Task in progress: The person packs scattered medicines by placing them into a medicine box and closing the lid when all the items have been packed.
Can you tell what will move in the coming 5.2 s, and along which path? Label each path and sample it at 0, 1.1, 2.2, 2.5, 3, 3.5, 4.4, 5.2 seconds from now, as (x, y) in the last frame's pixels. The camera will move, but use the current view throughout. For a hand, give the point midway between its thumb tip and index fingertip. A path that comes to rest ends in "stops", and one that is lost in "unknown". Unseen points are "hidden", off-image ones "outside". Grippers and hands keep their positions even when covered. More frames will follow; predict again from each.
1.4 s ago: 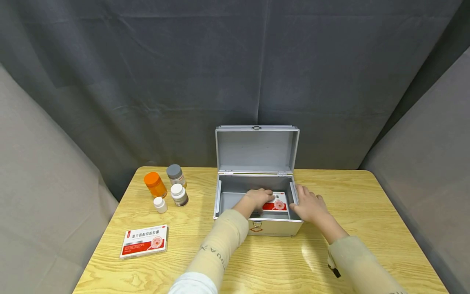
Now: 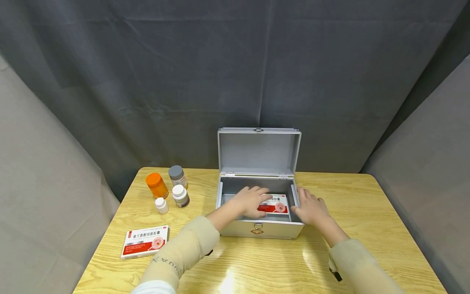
left hand: (275, 203) (262, 203) (222, 202) (212, 206) (195, 217) (182, 231) (170, 237) (171, 236)

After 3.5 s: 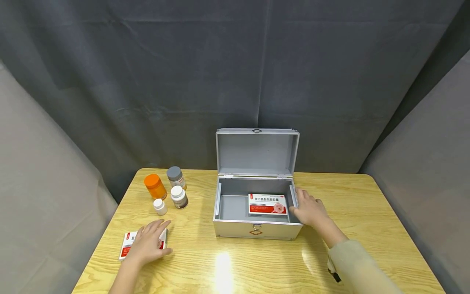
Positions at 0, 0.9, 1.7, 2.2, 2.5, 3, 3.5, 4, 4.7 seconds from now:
red and white medicine carton: (144, 243) (144, 242) (145, 243) (148, 240) (153, 237) (159, 230) (167, 219) (176, 210) (188, 202)
left hand: (180, 232) (169, 238) (170, 237) (172, 235) (175, 233) (182, 225) (188, 214) (197, 206) (209, 199)

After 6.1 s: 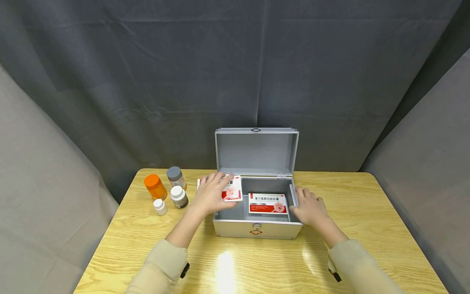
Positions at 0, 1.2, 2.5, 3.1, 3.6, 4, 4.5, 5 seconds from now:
red and white medicine carton: (220, 189) (241, 191) (252, 197) (258, 199) (261, 199) stops
left hand: (242, 188) (263, 191) (273, 198) (278, 200) (281, 200) stops

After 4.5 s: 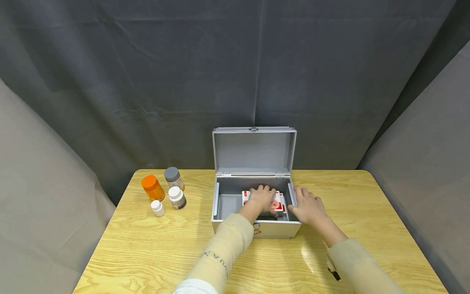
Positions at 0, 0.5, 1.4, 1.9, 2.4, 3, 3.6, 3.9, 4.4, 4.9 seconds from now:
left hand: (282, 202) (279, 203) (276, 203) (277, 202) (277, 202) (275, 198) (268, 197) (262, 195) (246, 188) (228, 184)

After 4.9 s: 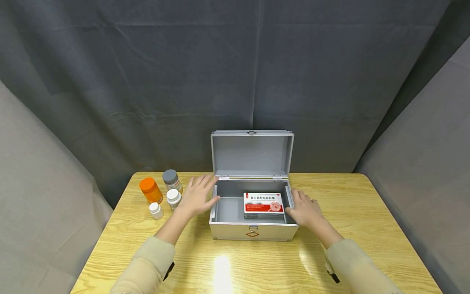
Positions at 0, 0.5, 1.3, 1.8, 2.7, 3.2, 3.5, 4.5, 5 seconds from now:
dark pill bottle with white cap: (174, 198) (174, 198) (175, 199) (176, 199) (176, 200) (177, 201) (181, 199) (192, 188) (201, 182)
left hand: (226, 186) (209, 184) (189, 188) (187, 190) (185, 190) (186, 191) (189, 190) (200, 180) (208, 173)

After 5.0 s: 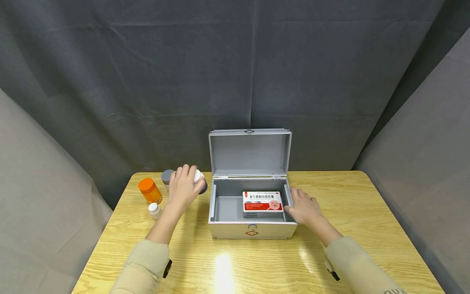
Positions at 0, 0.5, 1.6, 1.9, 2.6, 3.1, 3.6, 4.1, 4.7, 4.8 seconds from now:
dark pill bottle with white cap: (199, 181) (213, 178) (245, 194) (255, 200) (265, 206) (270, 209) (271, 213) stops
left hand: (207, 173) (221, 170) (255, 186) (264, 193) (276, 201) (280, 206) (281, 211) (280, 214) stops

